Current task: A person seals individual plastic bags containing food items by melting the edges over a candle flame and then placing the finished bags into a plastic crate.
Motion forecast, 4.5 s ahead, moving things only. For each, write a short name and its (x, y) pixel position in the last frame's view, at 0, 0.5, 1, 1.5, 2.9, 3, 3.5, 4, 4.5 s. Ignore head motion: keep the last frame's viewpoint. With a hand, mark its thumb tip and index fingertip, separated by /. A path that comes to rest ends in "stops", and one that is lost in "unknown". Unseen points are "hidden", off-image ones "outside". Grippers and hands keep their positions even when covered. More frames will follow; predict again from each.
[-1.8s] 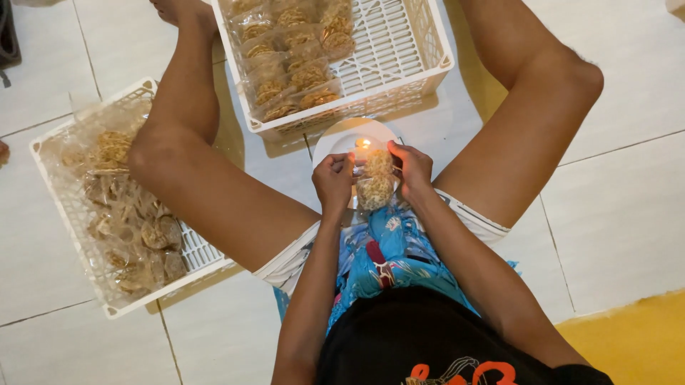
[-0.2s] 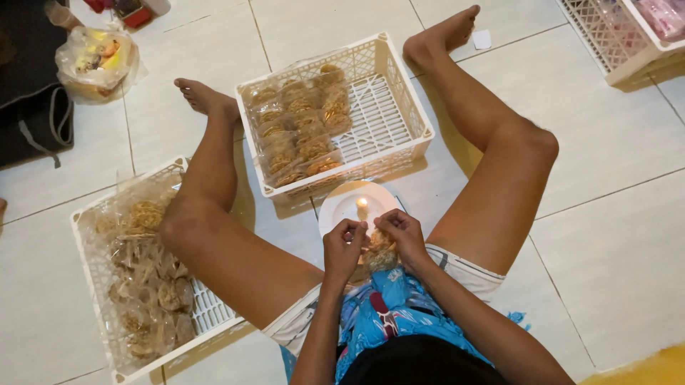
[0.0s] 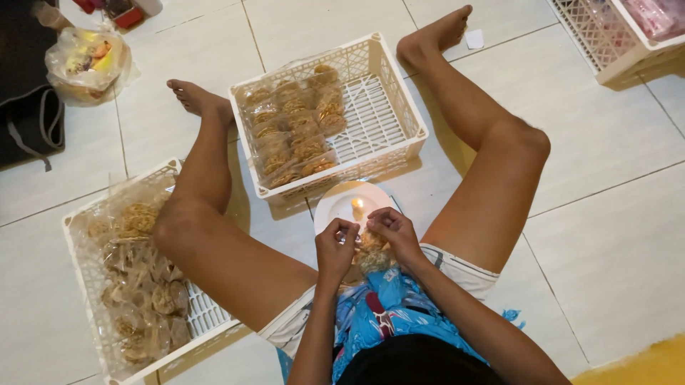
clear plastic bag of golden crackers: (370, 250) (362, 253) (366, 257) (367, 258) (371, 203) (376, 176) (353, 128) (341, 131) (339, 134)
left hand: (356, 226)/(356, 230) (349, 226)/(350, 229) (349, 226)/(352, 231) (356, 215)/(355, 223) (341, 164)/(347, 158) (345, 152)/(349, 148) (330, 122)/(331, 118) (323, 131)/(323, 132) (318, 130)/(318, 132)
right hand: (364, 222)/(369, 216) (360, 221)/(361, 217) (364, 222)/(367, 220) (366, 213)/(369, 211) (386, 200)/(395, 184) (388, 174)/(398, 158) (372, 129)/(371, 119) (358, 137)/(357, 130) (347, 151)/(351, 134)

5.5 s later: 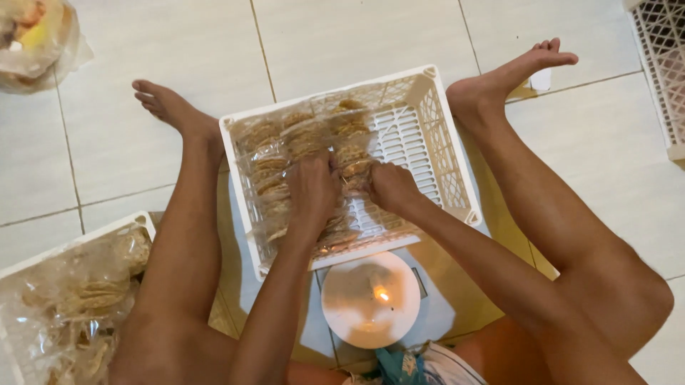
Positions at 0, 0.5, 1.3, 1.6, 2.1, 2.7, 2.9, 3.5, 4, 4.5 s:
clear plastic bag of golden crackers: (355, 173) (349, 179) (350, 174) (343, 175) hidden hidden hidden hidden hidden (366, 147)
clear plastic bag of pale crackers: hidden hidden hidden hidden hidden (98, 349) (115, 344) (138, 371) outside outside
left hand: (337, 171)/(330, 170) (330, 181)/(325, 172) (333, 180)/(328, 175) (322, 186)/(311, 176) outside (144, 349)/(124, 347) (150, 355)/(144, 350) outside/(153, 384) outside outside
right hand: (368, 189)/(379, 179) (369, 193)/(377, 167) (360, 186)/(371, 164) (362, 184)/(381, 146) (111, 368)/(38, 369) (126, 346)/(97, 334) (128, 357)/(102, 340) (173, 366)/(172, 354) outside outside

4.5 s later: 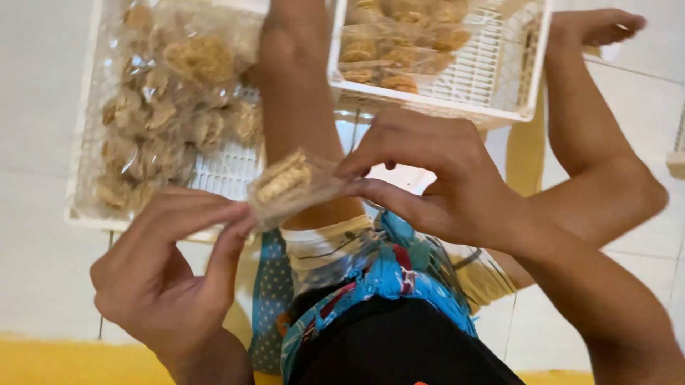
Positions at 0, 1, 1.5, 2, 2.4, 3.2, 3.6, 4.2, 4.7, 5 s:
clear plastic bag of pale crackers: (289, 186) (440, 235) (437, 230) (439, 229) (437, 234) (439, 233) (442, 231) (439, 232) (442, 231) (445, 232)
left hand: (260, 213)/(235, 205) (422, 232)/(426, 230) (419, 233)/(419, 230) (420, 244)/(426, 241) (420, 246)/(428, 241) (425, 216)/(435, 220) (426, 218)/(437, 204) (422, 228)/(430, 215) (427, 222)/(432, 221) (440, 225)/(445, 211)
right hand: (349, 193)/(348, 179) (463, 243)/(466, 236) (455, 243)/(458, 235) (460, 249)/(459, 245) (460, 258)/(461, 254) (457, 239)/(460, 228) (467, 231)/(467, 225) (458, 234)/(463, 222) (460, 234)/(463, 232) (459, 231)/(461, 231)

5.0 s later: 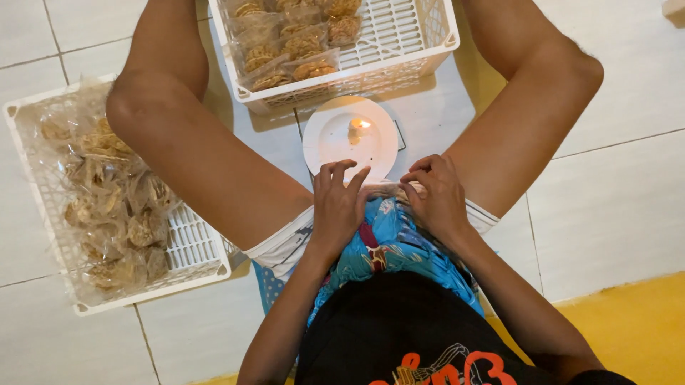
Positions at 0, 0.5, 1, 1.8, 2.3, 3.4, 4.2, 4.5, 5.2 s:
clear plastic bag of pale crackers: (382, 189) (384, 191) (367, 194) (378, 191) (380, 188) (385, 180) (379, 177) (378, 177) (378, 191)
left hand: (369, 186)/(369, 169) (361, 186)/(365, 186) (358, 188)/(365, 190) (355, 194)/(359, 198) (361, 194)/(359, 196) (356, 178)/(365, 181) (361, 176)/(356, 173) (371, 181)/(362, 173) (374, 196)/(370, 193)
right hand: (401, 183)/(404, 181) (408, 189)/(411, 182) (373, 185)/(379, 190) (399, 195)/(406, 196) (409, 187)/(405, 187) (406, 185)/(407, 168) (403, 169)/(405, 168) (410, 167)/(411, 164) (389, 194)/(384, 190)

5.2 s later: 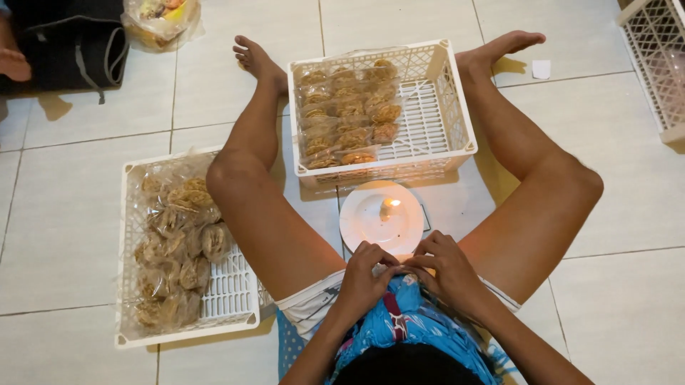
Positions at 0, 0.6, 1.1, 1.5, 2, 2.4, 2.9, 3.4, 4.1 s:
clear plastic bag of pale crackers: (401, 267) (389, 263) (391, 268) (390, 265) (390, 262) (397, 259) (386, 260) (379, 252) (377, 250)
left hand: (398, 271)/(394, 267) (375, 272)/(381, 270) (388, 267)/(387, 271) (378, 264)/(384, 269) (371, 258)/(379, 265) (382, 258)/(383, 259) (368, 243)/(368, 244) (359, 234)/(362, 235) (356, 234)/(358, 235)
right hand: (411, 272)/(407, 267) (400, 275)/(397, 272) (395, 273)/(399, 277) (398, 271)/(400, 272) (413, 265)/(413, 265) (418, 254)/(417, 252) (400, 233)/(400, 236) (387, 220)/(389, 225) (388, 222)/(390, 224)

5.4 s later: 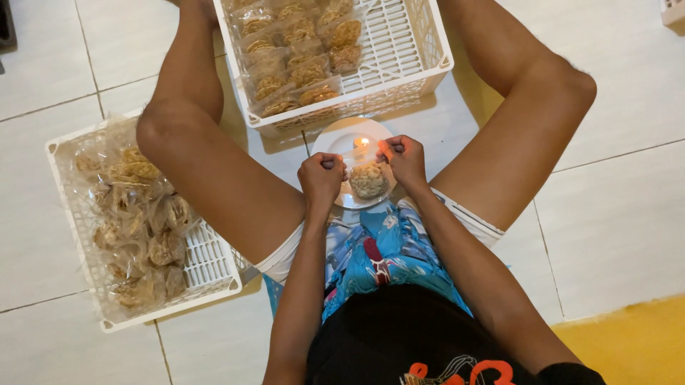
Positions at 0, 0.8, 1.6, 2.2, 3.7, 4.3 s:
clear plastic bag of pale crackers: (366, 178) (383, 181) (365, 179) (376, 175) (392, 208) (386, 222)
left hand: (338, 163)/(341, 162) (357, 157)/(357, 155) (340, 167)/(342, 171) (350, 159)/(352, 158) (382, 209)/(384, 208) (385, 219)/(382, 226)
right hand: (379, 143)/(382, 146) (405, 151)/(408, 154) (380, 144)/(382, 149) (395, 142)/(397, 147) (404, 205)/(402, 203) (394, 220)/(396, 222)

